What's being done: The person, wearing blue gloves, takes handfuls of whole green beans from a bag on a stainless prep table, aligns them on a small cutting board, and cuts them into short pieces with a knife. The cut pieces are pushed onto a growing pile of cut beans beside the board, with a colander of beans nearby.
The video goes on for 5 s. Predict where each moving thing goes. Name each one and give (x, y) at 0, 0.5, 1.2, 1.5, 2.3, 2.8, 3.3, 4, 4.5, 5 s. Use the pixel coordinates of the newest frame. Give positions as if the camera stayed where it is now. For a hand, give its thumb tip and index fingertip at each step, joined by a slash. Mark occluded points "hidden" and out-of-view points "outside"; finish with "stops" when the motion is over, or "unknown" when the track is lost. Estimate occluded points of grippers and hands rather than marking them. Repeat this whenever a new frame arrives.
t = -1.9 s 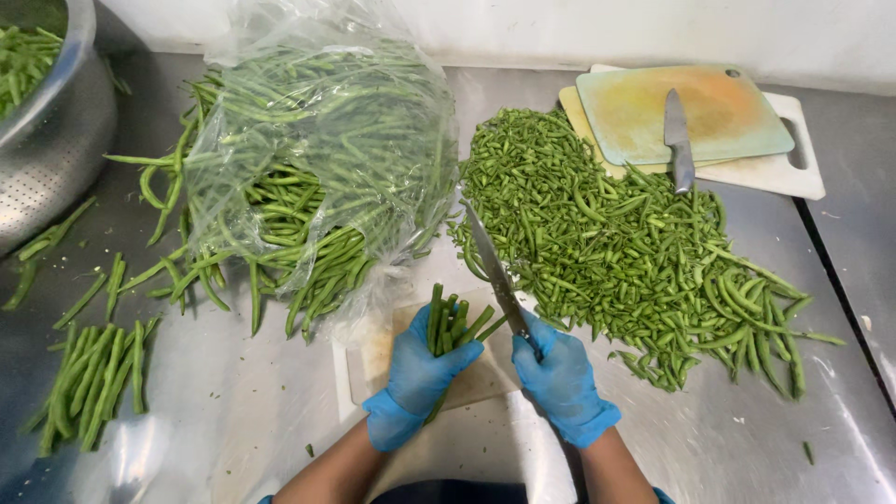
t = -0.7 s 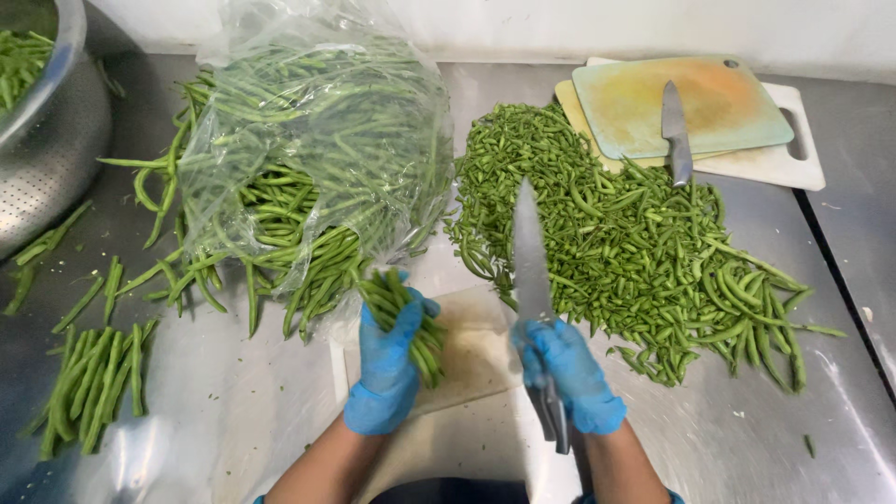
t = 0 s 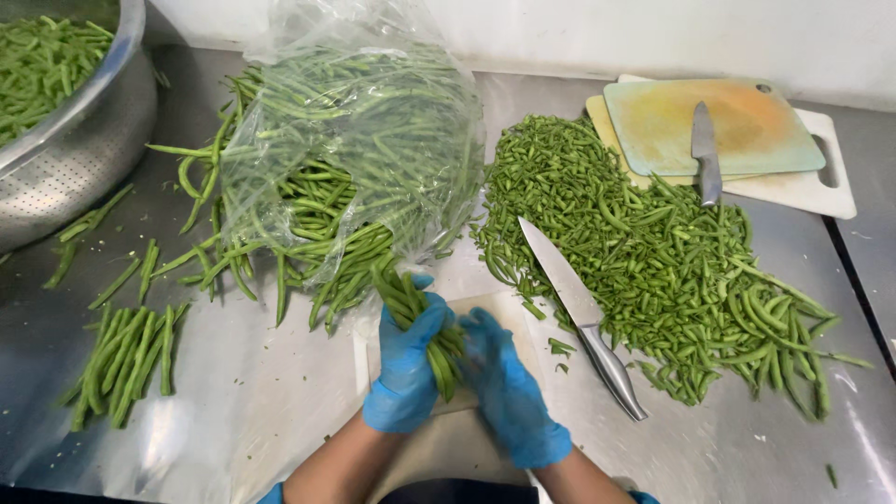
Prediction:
large steel chef's knife: (581, 315) (581, 315) (581, 315) (581, 315) (581, 315) (581, 315) (581, 315) (581, 315) (587, 315) (506, 372)
bunch of green beans: (421, 328) (443, 340) (426, 329) (444, 336) (440, 337) (442, 354) stops
left hand: (440, 312)/(424, 282) (475, 339)/(459, 310) (457, 324)/(462, 313) (486, 349)/(478, 319) (468, 326)/(474, 318) (445, 360)/(396, 308) (459, 383)/(457, 334) (473, 384)/(466, 339) (471, 381)/(465, 341) (476, 378)/(474, 342)
right hand: (509, 336)/(480, 313) (512, 344)/(477, 325) (498, 343)/(482, 309) (504, 335)/(464, 318) (466, 363)/(467, 308) (484, 363)/(469, 338) (483, 401)/(479, 320) (488, 379)/(472, 335) (584, 351)/(606, 324) (515, 414)/(534, 411)

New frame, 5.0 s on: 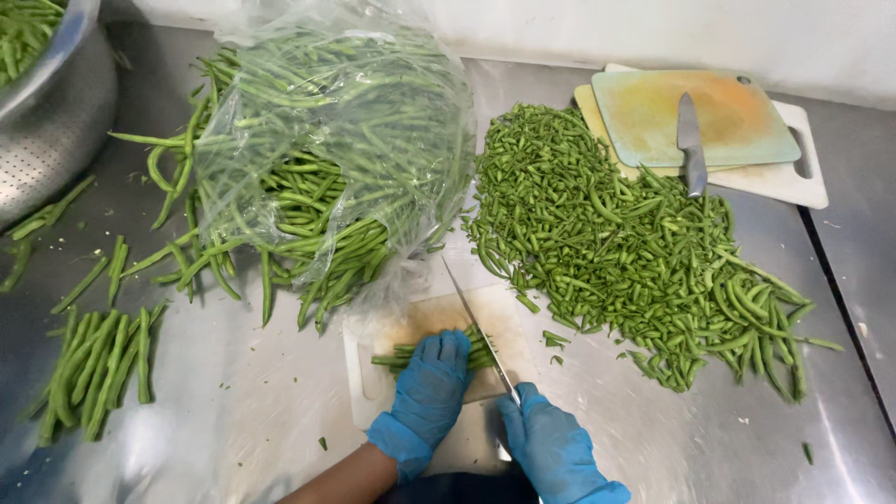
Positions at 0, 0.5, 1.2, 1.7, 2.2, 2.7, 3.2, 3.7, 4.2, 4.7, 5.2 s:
large steel chef's knife: (496, 364) (486, 344) (498, 362) (578, 306) (600, 289) (604, 289) (626, 303) (596, 267) (523, 271) (550, 279) (552, 274)
bunch of green beans: (437, 353) (437, 355) (425, 353) (413, 364) (397, 368) (96, 357) (104, 365) hidden hidden hidden hidden
left hand: (465, 370)/(462, 334) (466, 374)/(464, 335) (452, 363)/(450, 339) (439, 356)/(449, 336) (423, 359)/(441, 329) (130, 321)/(100, 284) (390, 294)/(404, 277) (496, 255)/(497, 248) (503, 299)/(496, 291) (508, 295)/(508, 280) (499, 285)/(503, 278)
right hand: (505, 405)/(522, 401) (495, 375)/(509, 369) (505, 375)/(510, 391) (589, 319)/(567, 341) (612, 299)/(581, 311) (616, 301)/(587, 311) (624, 318)/(608, 292) (584, 287)/(577, 255) (531, 303)/(524, 281) (559, 283)/(530, 300) (550, 297)/(538, 287)

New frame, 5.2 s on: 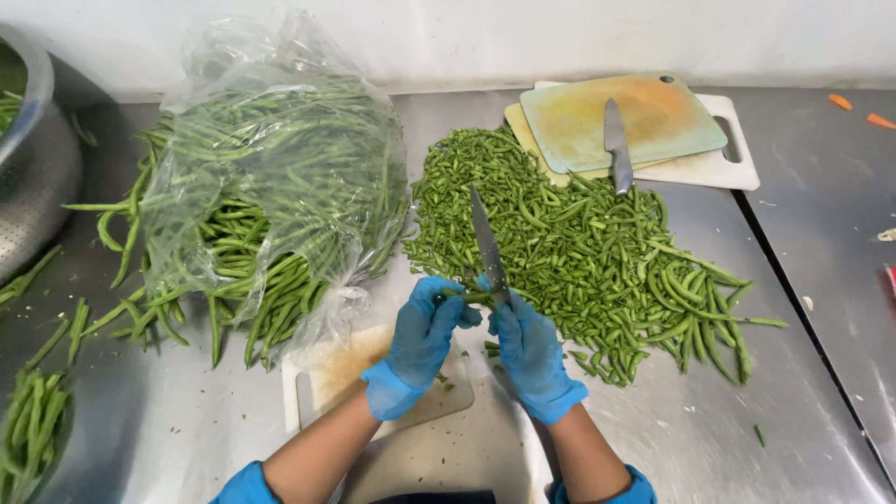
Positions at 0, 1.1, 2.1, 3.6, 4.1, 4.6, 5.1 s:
large steel chef's knife: (498, 284) (548, 278) (553, 286) (549, 287) (525, 301) (533, 329) (533, 329)
bunch of long green beans: hidden hidden (293, 283) (237, 335) (345, 334) (366, 342) (375, 342)
left hand: (455, 301)/(459, 294) (282, 313)/(294, 287) (329, 270)/(306, 235) (265, 333)/(274, 307) (341, 296)/(345, 306) (355, 307)/(343, 304) (376, 325)/(357, 309)
right hand: (503, 307)/(494, 298) (549, 275)/(527, 293) (558, 275)/(534, 277) (542, 287)/(542, 292) (511, 315)/(533, 289) (447, 339)/(429, 323) (466, 340)/(445, 322)

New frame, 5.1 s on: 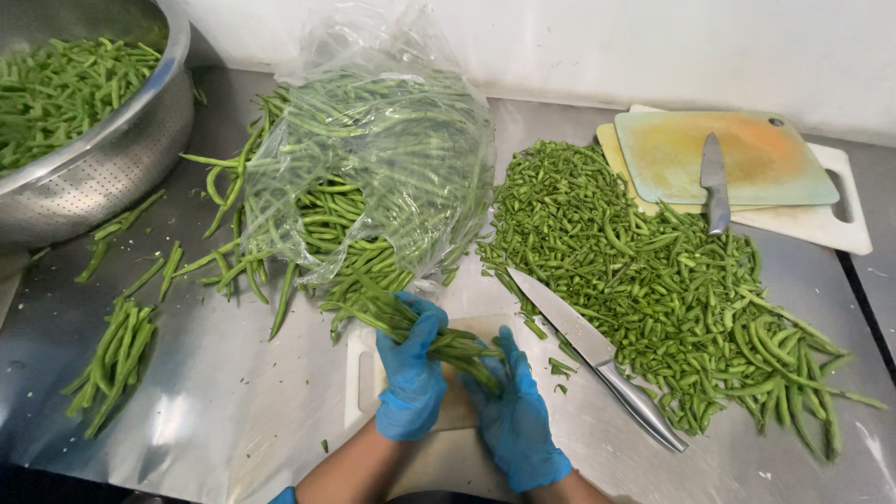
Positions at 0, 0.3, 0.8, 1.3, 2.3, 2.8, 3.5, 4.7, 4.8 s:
bunch of long green beans: (426, 337) (444, 344) (461, 352) (477, 361) (464, 352) (452, 335) (418, 378) (427, 383) (427, 383)
left hand: (432, 320)/(415, 301) (462, 336)/(444, 308) (506, 378)/(490, 329) (520, 400)/(499, 335) (507, 377)/(490, 328) (483, 339)/(487, 325) (444, 385)/(434, 348) (464, 413)/(458, 358) (465, 414)/(458, 359)
right hand: (516, 353)/(495, 331) (517, 352)/(493, 331) (522, 352)/(477, 330) (517, 364)/(490, 338) (513, 368)/(493, 336) (491, 390)/(489, 325) (466, 405)/(451, 360) (483, 409)/(482, 394) (479, 409)/(480, 397)

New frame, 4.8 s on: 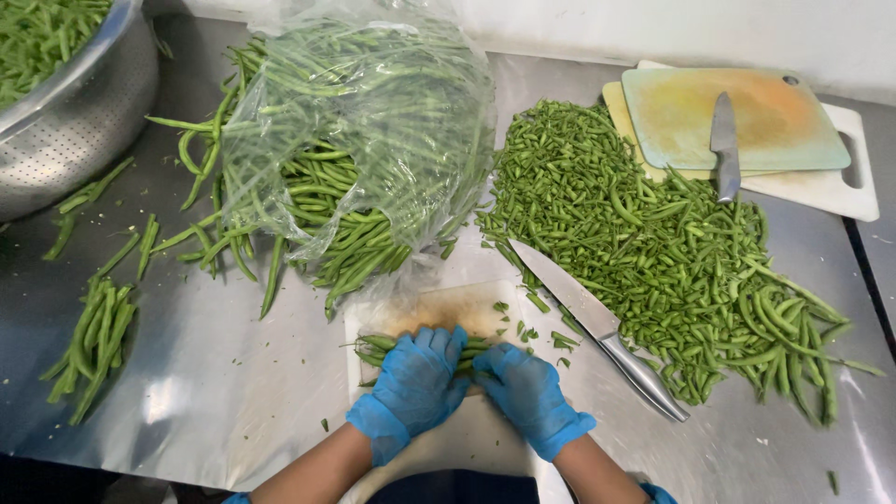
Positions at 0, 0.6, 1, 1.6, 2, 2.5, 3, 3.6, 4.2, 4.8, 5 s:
large steel chef's knife: (598, 328) (598, 328) (598, 328) (598, 328) (589, 329) (495, 371) (486, 358) (556, 317) stops
bunch of long green beans: (424, 354) (422, 354) (419, 353) (422, 359) (423, 363) (428, 373) (428, 378) (418, 360) (431, 313) (437, 341) (434, 334)
left hand: (463, 383)/(456, 330) (470, 382)/(455, 329) (466, 379)/(455, 332) (456, 372)/(451, 343) (463, 372)/(452, 330) (464, 378)/(453, 341) (459, 374)/(456, 344) (449, 362)/(459, 351) (440, 301)/(437, 272) (453, 322)/(452, 297) (442, 311)/(442, 287)
right hand: (477, 378)/(478, 367) (474, 366)/(467, 355) (466, 372)/(461, 354) (530, 356)/(544, 320) (596, 368)/(608, 323) (503, 421)/(511, 385) (503, 398)/(504, 385) (554, 349)/(569, 304) (450, 345)/(463, 296) (484, 320)/(473, 318) (474, 329)/(467, 314)

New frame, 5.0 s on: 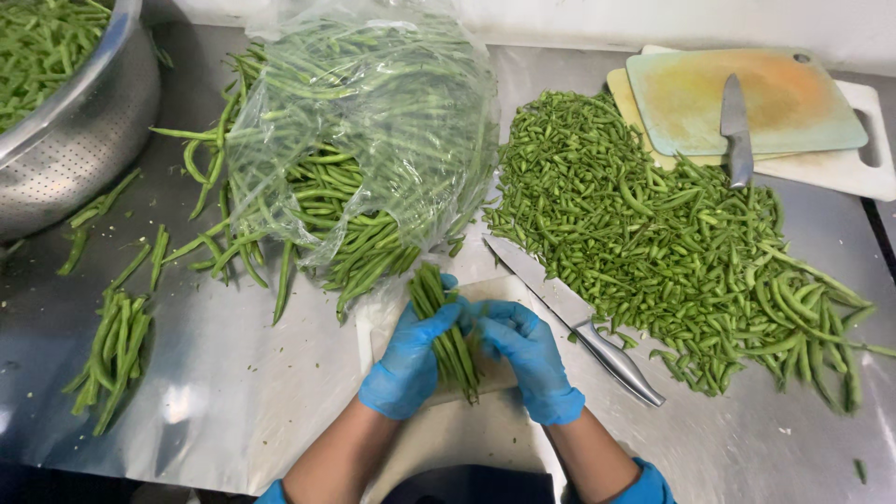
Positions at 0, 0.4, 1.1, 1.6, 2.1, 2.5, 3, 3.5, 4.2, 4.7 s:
bunch of long green beans: (445, 332) (447, 333) (437, 324) (436, 320) (431, 334) (413, 323) (423, 322) (425, 329) (431, 346) (433, 342)
left hand: (452, 309)/(451, 285) (464, 320)/(450, 281) (469, 336)/(462, 306) (471, 335)/(470, 311) (483, 343)/(469, 301) (460, 318)/(466, 298) (463, 326)/(477, 299) (428, 342)/(416, 306) (456, 350)/(456, 333) (472, 359)/(458, 326)
right hand: (485, 326)/(478, 311) (479, 334)/(484, 320) (485, 329)/(458, 306) (486, 325)/(458, 303) (487, 321)/(462, 302) (471, 346)/(475, 289) (464, 354)/(459, 311) (454, 365)/(452, 334) (486, 370)/(471, 314) (483, 354)/(469, 320)

